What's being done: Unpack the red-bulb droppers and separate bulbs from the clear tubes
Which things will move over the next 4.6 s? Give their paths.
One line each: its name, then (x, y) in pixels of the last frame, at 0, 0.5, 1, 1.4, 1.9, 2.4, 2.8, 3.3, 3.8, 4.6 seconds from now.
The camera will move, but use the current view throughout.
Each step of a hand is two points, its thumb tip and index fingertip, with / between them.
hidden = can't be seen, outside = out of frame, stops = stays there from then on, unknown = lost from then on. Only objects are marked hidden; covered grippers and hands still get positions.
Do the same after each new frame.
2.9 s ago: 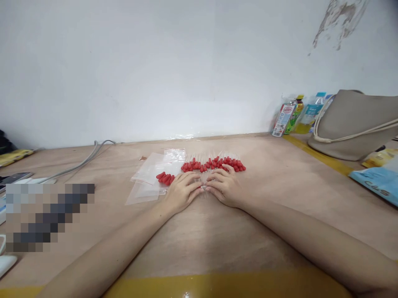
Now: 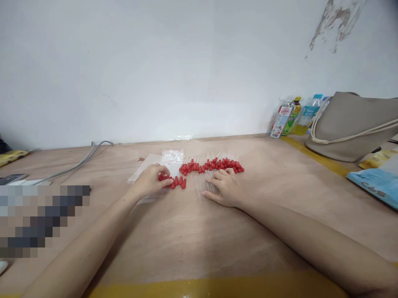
red rubber bulb: hidden (186, 169) (188, 168) (189, 171) (195, 184) (201, 190) (200, 194) (188, 181) (177, 169) (170, 177)
clear dropper tube: hidden hidden (191, 160) (196, 165) (206, 184) (204, 189) (203, 193) (203, 195) (208, 182) (205, 187)
left hand: (173, 179)/(169, 178) (190, 167)/(184, 167) (189, 161)/(184, 165) (185, 176)/(183, 179) (192, 187)/(194, 184) (201, 192)/(204, 188) (200, 195)/(203, 195) (198, 197)/(200, 198) (177, 174)/(183, 168) (180, 180)/(174, 180)
right hand: (204, 194)/(206, 183) (204, 194)/(205, 183) (204, 191)/(206, 180) (211, 179)/(212, 166) (207, 186)/(207, 185) (205, 192)/(202, 191) (207, 196)/(202, 195) (210, 197)/(204, 197) (209, 184)/(206, 181) (202, 190)/(206, 184)

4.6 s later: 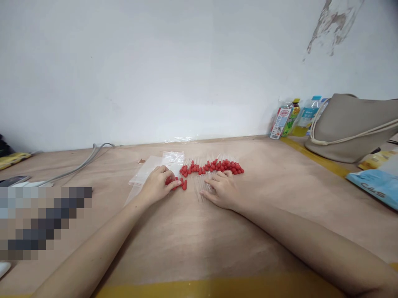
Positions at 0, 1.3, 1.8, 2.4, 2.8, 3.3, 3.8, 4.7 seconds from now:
red rubber bulb: hidden (183, 172) (181, 168) (193, 188) (200, 192) (198, 195) (186, 184) (168, 167)
clear dropper tube: hidden hidden hidden (202, 188) (202, 192) (202, 195) (202, 196) (209, 179)
left hand: (180, 181)/(175, 182) (183, 166)/(177, 167) (182, 165)/(180, 168) (196, 191)/(197, 187) (199, 194)/(203, 189) (197, 197)/(202, 196) (194, 197)/(200, 197) (171, 172)/(168, 166)
right hand: (202, 192)/(206, 185) (201, 193)/(204, 184) (203, 190)/(205, 176) (204, 190)/(203, 188) (203, 193)/(200, 192) (205, 198)/(199, 196) (210, 198)/(202, 196) (211, 181)/(208, 180)

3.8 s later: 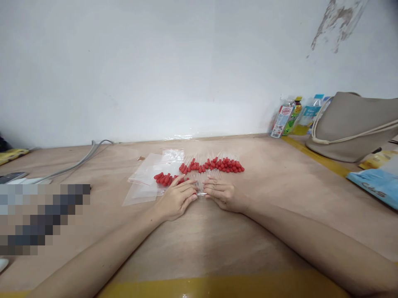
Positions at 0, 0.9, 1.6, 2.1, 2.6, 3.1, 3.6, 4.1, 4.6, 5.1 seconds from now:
red rubber bulb: (186, 182) (167, 165) (166, 175) hidden hidden hidden hidden hidden hidden hidden
clear dropper tube: (202, 195) (209, 177) (205, 187) hidden hidden hidden hidden hidden hidden hidden
red rubber bulb: hidden hidden hidden (182, 168) (178, 159) (190, 183) (199, 187) (200, 189) (197, 192) (187, 180)
clear dropper tube: hidden hidden hidden hidden hidden (201, 183) (204, 186) (203, 189) (202, 192) (211, 181)
left hand: (193, 195)/(199, 195) (171, 170)/(168, 164) (174, 171)/(172, 172) (185, 164)/(179, 166) (181, 159)/(178, 160) (192, 186)/(192, 184) (198, 189)/(202, 182) (198, 191)/(205, 187) (196, 194)/(201, 192) (186, 191)/(192, 190)
right hand: (210, 196)/(202, 194) (211, 179)/(208, 178) (199, 196)/(202, 183) (203, 187)/(205, 178) (206, 183)/(207, 175) (205, 187)/(202, 172) (206, 187)/(201, 186) (207, 192)/(200, 191) (209, 195)/(202, 193) (216, 187)/(209, 185)

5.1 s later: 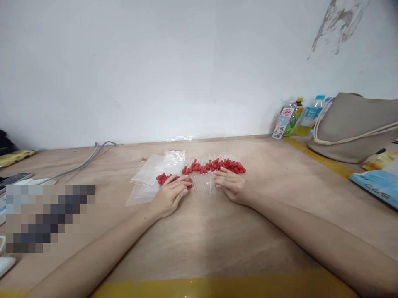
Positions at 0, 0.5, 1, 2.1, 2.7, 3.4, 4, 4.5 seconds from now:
red rubber bulb: (188, 180) (163, 162) (164, 171) hidden hidden hidden hidden hidden
clear dropper tube: (213, 181) (208, 176) (205, 186) hidden hidden hidden hidden hidden
red rubber bulb: hidden hidden hidden (186, 170) (191, 174) (195, 187) (202, 189) (203, 193)
clear dropper tube: hidden hidden hidden hidden (202, 168) (205, 187) (206, 189) (205, 193)
left hand: (188, 192)/(194, 191) (165, 165)/(167, 161) (169, 169)/(164, 171) (185, 168)/(182, 170) (192, 175)/(193, 173) (197, 189)/(197, 187) (200, 192)/(205, 186) (200, 194)/(207, 191)
right hand: (218, 187)/(210, 185) (213, 181)/(207, 176) (202, 192)/(203, 184) (203, 202)/(202, 182) (201, 200)/(207, 168) (206, 188)/(204, 184) (206, 192)/(200, 188) (207, 196)/(203, 195)

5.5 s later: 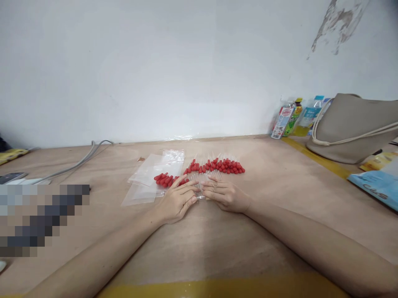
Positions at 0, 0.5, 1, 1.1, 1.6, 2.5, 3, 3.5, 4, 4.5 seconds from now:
red rubber bulb: (181, 181) (171, 176) (158, 171) (166, 168) (165, 178) hidden hidden hidden hidden hidden
clear dropper tube: (201, 197) (207, 180) (212, 178) (212, 179) (208, 187) hidden hidden hidden hidden hidden
red rubber bulb: hidden hidden hidden hidden hidden (180, 161) (194, 184) (198, 187) (201, 191) hidden
clear dropper tube: hidden hidden hidden hidden hidden hidden (204, 183) (203, 187) (204, 191) (202, 194)
left hand: (195, 198)/(201, 198) (168, 178)/(174, 176) (161, 171)/(163, 169) (167, 171)/(169, 170) (172, 173)/(174, 167) (182, 164)/(178, 167) (189, 189)/(192, 191) (199, 189)/(202, 185) (200, 193)/(203, 192) (197, 194)/(201, 197)
right hand: (210, 197)/(202, 197) (212, 184)/(207, 179) (216, 180)/(212, 179) (215, 181)/(211, 180) (205, 191)/(208, 181) (208, 185)/(211, 170) (207, 188)/(205, 177) (207, 189)/(205, 186) (208, 194)/(204, 194) (210, 195)/(205, 196)

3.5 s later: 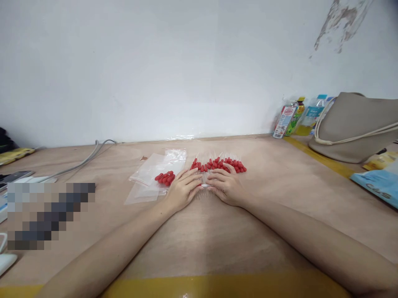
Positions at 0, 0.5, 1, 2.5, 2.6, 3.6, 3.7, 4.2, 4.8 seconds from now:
red rubber bulb: (200, 185) (203, 189) hidden (163, 166) (163, 173) hidden hidden hidden hidden
clear dropper tube: (205, 185) (206, 189) (204, 192) (217, 175) (217, 176) (212, 185) hidden hidden hidden
red rubber bulb: hidden hidden hidden hidden hidden (194, 165) (193, 166) (199, 182) (205, 189)
clear dropper tube: hidden hidden hidden hidden hidden hidden hidden (210, 180) (209, 188)
left hand: (201, 188)/(204, 184) (202, 191)/(205, 191) (199, 192)/(202, 195) (164, 167)/(160, 165) (165, 168)/(162, 169) (196, 159)/(192, 164) (194, 156)/(191, 162) (195, 186)/(194, 188) (204, 189)/(206, 184)
right hand: (209, 188)/(206, 184) (210, 192)/(206, 192) (212, 194)/(206, 194) (222, 178)/(218, 177) (221, 179)/(216, 178) (205, 191)/(208, 180) (207, 188)/(208, 178) (213, 187)/(210, 169) (212, 188)/(210, 189)

